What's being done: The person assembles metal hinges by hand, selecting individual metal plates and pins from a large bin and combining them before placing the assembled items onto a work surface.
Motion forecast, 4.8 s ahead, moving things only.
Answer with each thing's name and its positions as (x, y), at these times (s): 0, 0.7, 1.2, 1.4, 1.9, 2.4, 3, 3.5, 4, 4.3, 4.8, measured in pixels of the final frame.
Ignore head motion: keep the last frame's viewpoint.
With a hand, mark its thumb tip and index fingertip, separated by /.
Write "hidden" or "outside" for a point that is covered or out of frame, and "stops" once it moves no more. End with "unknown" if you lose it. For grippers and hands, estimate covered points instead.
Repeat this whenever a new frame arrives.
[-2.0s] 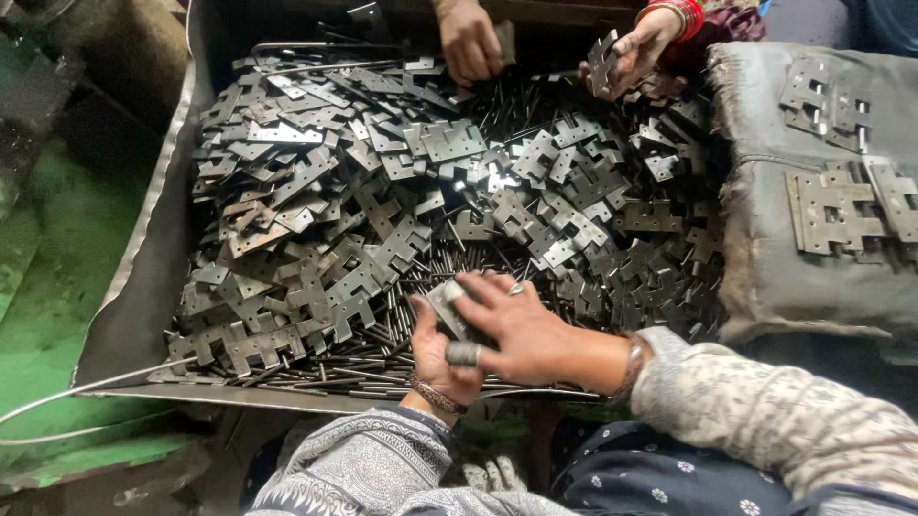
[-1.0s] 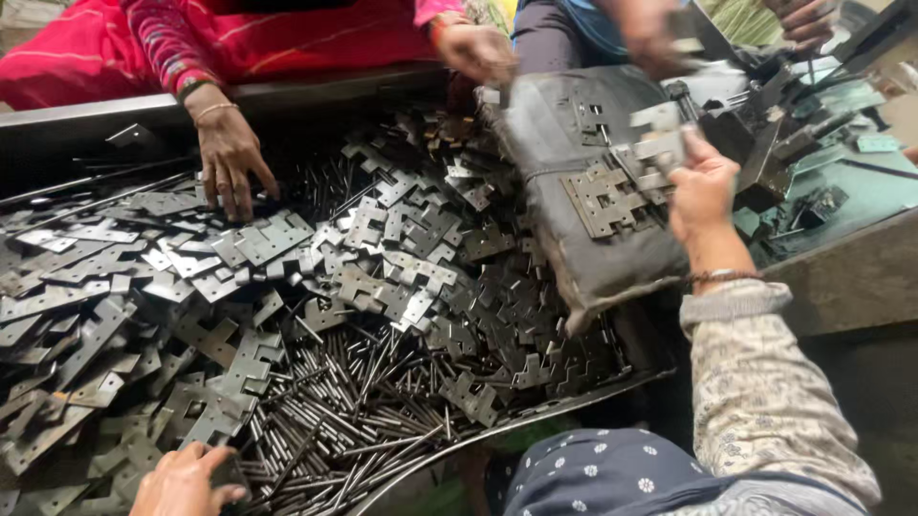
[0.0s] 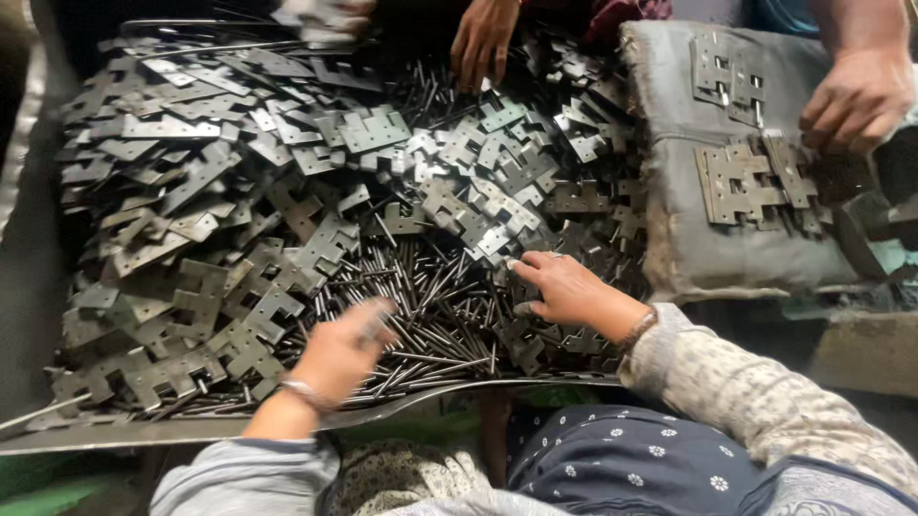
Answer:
notched steel hinge plate: (373, 324) (385, 371) (348, 334) (403, 336) (379, 318) (495, 260) (737, 165) (729, 163) hidden hidden hidden
notched steel hinge plate: hidden (535, 288) (499, 312) (409, 334) (387, 319) (498, 263) (740, 167) (739, 163) hidden hidden hidden
notched steel hinge plate: hidden hidden hidden hidden hidden hidden (277, 362) (380, 329) (455, 352) (465, 358) (445, 371)
dark steel hinge plate: hidden hidden hidden hidden hidden hidden hidden hidden hidden (528, 334) (556, 306)
left hand: (381, 334)/(391, 306) (378, 372)/(379, 364) (357, 303)/(369, 293) (380, 308)/(426, 297) (351, 302)/(401, 285) (349, 348)/(326, 324) (290, 377)/(229, 328) (356, 303)/(361, 310) (445, 364)/(442, 346) (444, 359)/(451, 352) (430, 363)/(432, 363)
right hand: (523, 307)/(507, 262) (550, 296)/(536, 284) (526, 312)/(516, 293) (490, 350)/(446, 344) (475, 356)/(414, 326) (519, 282)/(502, 251) (744, 175)/(746, 146) (521, 332)/(524, 312) (541, 337)/(541, 309) (539, 355)/(528, 311) (572, 288)/(561, 279)

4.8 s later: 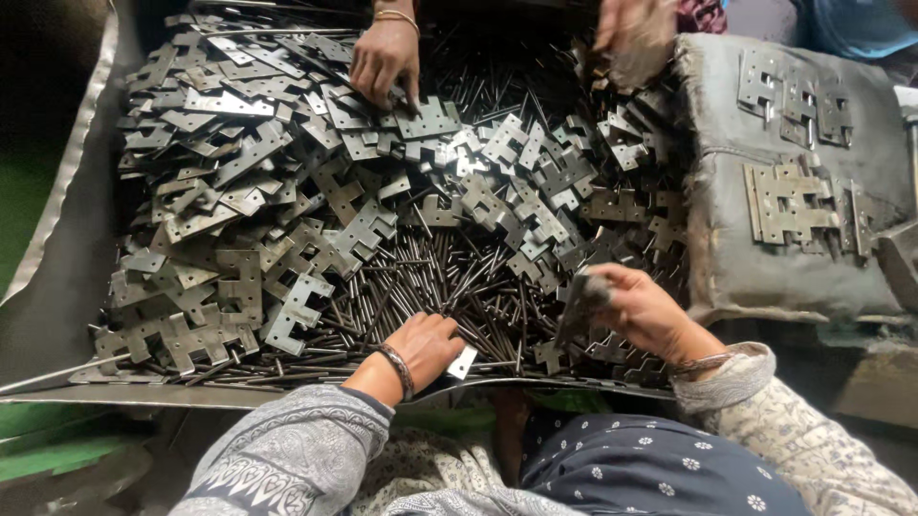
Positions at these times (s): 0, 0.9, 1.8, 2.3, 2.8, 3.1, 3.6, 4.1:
notched steel hinge plate: (460, 361) (455, 268) hidden hidden hidden hidden hidden hidden
dark steel hinge plate: (577, 307) (464, 272) hidden hidden hidden hidden hidden hidden
notched steel hinge plate: hidden hidden (377, 291) (467, 288) (337, 262) (441, 274) (613, 217) hidden
notched steel hinge plate: hidden hidden hidden (538, 249) (574, 254) (453, 279) (615, 221) hidden
left hand: (446, 352)/(448, 353) (436, 280)/(466, 267) (384, 308)/(380, 286) (449, 295)/(450, 290) (332, 236)/(350, 235) (421, 255)/(457, 252) (335, 257)/(323, 244) (341, 274)/(338, 252)
right hand: (595, 290)/(584, 281) (478, 300)/(463, 263) (576, 247)/(535, 220) (547, 273)/(525, 250) (582, 222)/(575, 210) (470, 293)/(454, 249) (632, 245)/(624, 212) (752, 204)/(745, 173)

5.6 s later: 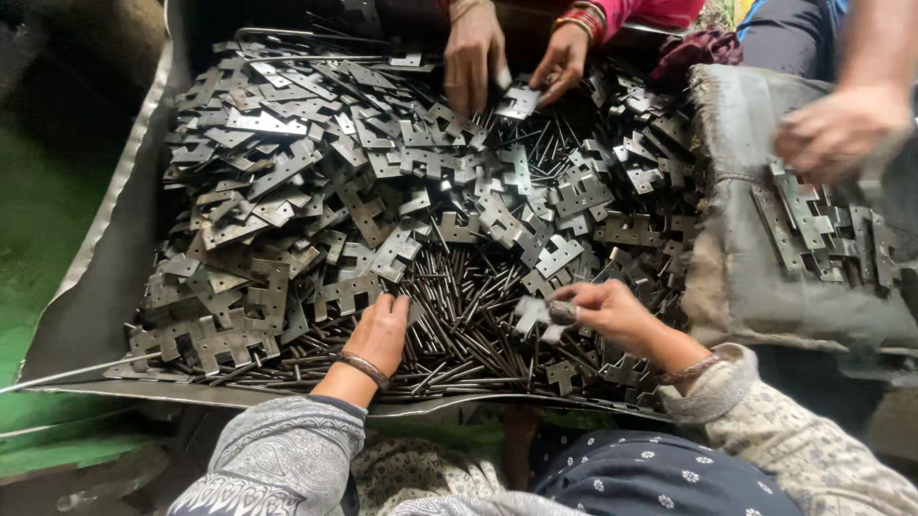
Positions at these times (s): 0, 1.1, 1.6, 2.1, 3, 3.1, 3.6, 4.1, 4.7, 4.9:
notched steel hinge plate: (539, 318) (561, 256) (790, 205) (787, 205) hidden hidden hidden hidden hidden hidden
notched steel hinge plate: hidden hidden (447, 342) (338, 294) (417, 309) (375, 295) (475, 292) (573, 257) (742, 220) (803, 207)
notched steel hinge plate: hidden hidden hidden hidden (560, 282) (562, 289) (487, 296) (562, 260) hidden hidden
notched steel hinge plate: hidden hidden hidden hidden hidden hidden hidden (393, 248) (411, 334) (441, 309)
left hand: (390, 329)/(404, 300) (384, 313)/(362, 279) (429, 343)/(434, 329) (291, 253)/(330, 229) (425, 318)/(433, 306) (413, 288)/(418, 282) (462, 286)/(481, 292) (389, 272)/(356, 251) (377, 366)/(389, 342) (422, 347)/(427, 325)
right hand: (559, 315)/(554, 315) (587, 269)/(572, 240) (798, 215)/(810, 175) (614, 267)/(585, 234) (574, 265)/(570, 247) (571, 263)/(563, 251) (494, 326)/(480, 276) (588, 275)/(570, 255) (766, 233)/(781, 179) (585, 285)/(573, 238)

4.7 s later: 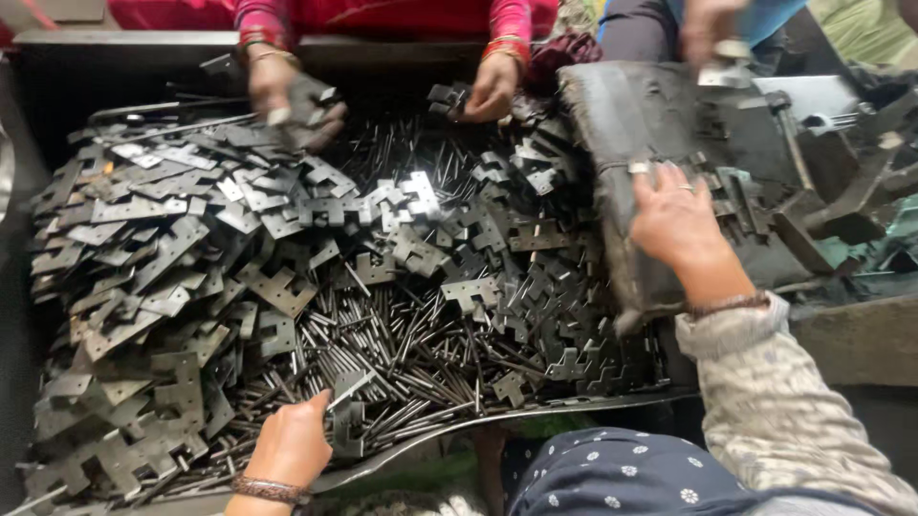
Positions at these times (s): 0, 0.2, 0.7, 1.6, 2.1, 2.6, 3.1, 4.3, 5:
notched steel hinge plate: (602, 209) (649, 185) (649, 185) (649, 185) (649, 185) (649, 185) hidden hidden hidden
notched steel hinge plate: (349, 388) (366, 358) (231, 319) (381, 351) (415, 375) (410, 355) (629, 134) hidden hidden
dark steel hinge plate: hidden hidden (478, 310) (411, 326) (427, 380) (416, 357) (632, 138) hidden hidden
notched steel hinge plate: hidden hidden hidden hidden hidden hidden (330, 373) (350, 318) (313, 352)
notched steel hinge plate: hidden hidden hidden hidden hidden hidden hidden (488, 297) (474, 318)
left hand: (318, 433)/(327, 403) (355, 403)/(355, 378) (288, 335)/(258, 302) (363, 330)/(383, 309) (398, 374)/(409, 349) (368, 330)/(419, 327) (352, 399)/(314, 366) (345, 326)/(356, 306) (336, 339)/(335, 334)
right hand: (644, 206)/(641, 156) (503, 294)/(478, 253) (488, 308)/(473, 294) (437, 326)/(423, 295) (426, 347)/(407, 338) (423, 369)/(400, 328) (627, 155)/(624, 126) (526, 289)/(508, 291) (504, 308)/(494, 293)

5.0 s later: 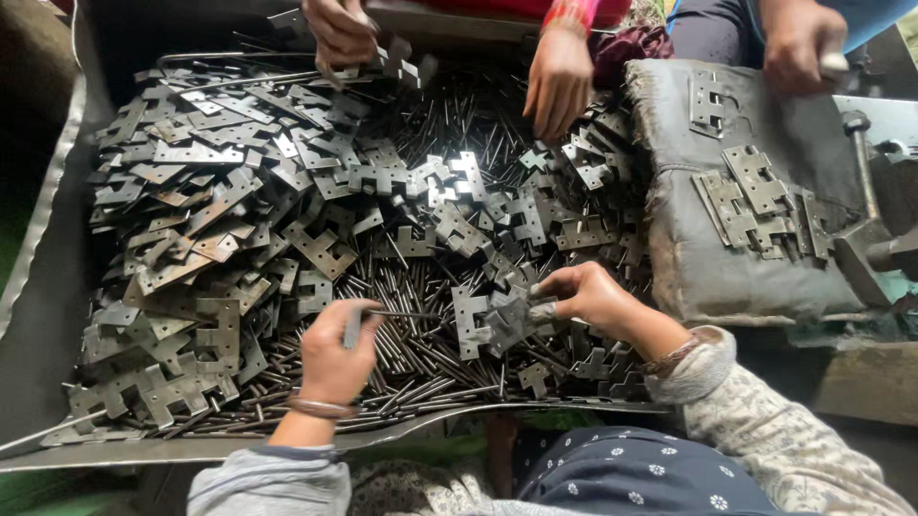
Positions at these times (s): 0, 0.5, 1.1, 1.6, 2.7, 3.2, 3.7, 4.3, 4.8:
notched steel hinge plate: (353, 327) (359, 372) (440, 371) hidden hidden hidden hidden hidden hidden
notched steel hinge plate: (511, 318) (515, 291) (442, 361) (519, 286) (501, 323) (504, 323) (501, 337) hidden hidden
notched steel hinge plate: hidden hidden hidden hidden (336, 304) (338, 286) (364, 387) (351, 403) (368, 390)
left hand: (377, 318)/(376, 312) (360, 341)/(374, 326) (401, 317)/(453, 327) (365, 298)/(336, 282) (326, 269)/(345, 242) (348, 282)/(352, 282) (346, 404)/(368, 361) (338, 415)/(359, 375) (353, 402)/(373, 369)
right hand: (544, 312)/(534, 296) (539, 301)/(532, 286) (480, 363)/(418, 340) (544, 305)/(524, 271) (522, 334)/(505, 306) (527, 333)/(509, 308) (522, 346)/(502, 317) (730, 209)/(726, 179) (530, 342)/(483, 295)

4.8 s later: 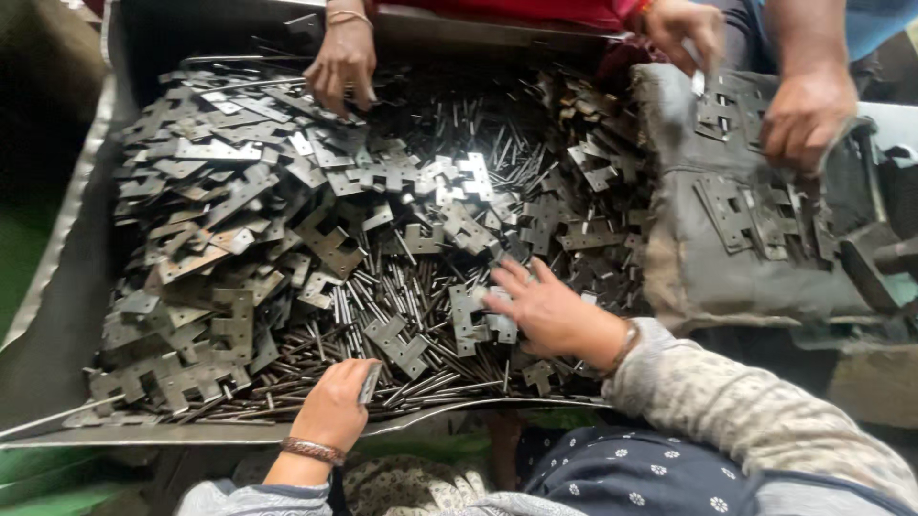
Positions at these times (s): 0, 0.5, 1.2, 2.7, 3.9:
notched steel hinge plate: (369, 384) (353, 361) (428, 331) hidden hidden
notched steel hinge plate: (502, 315) (503, 306) (444, 333) (515, 306) (763, 155)
left hand: (353, 395)/(373, 363) (354, 342)/(372, 326) (404, 308)/(456, 310) (331, 313)/(325, 315) (307, 400)/(326, 363)
right hand: (529, 339)/(484, 292) (549, 305)/(506, 281) (460, 372)/(434, 317) (532, 319)/(513, 293) (780, 192)/(782, 158)

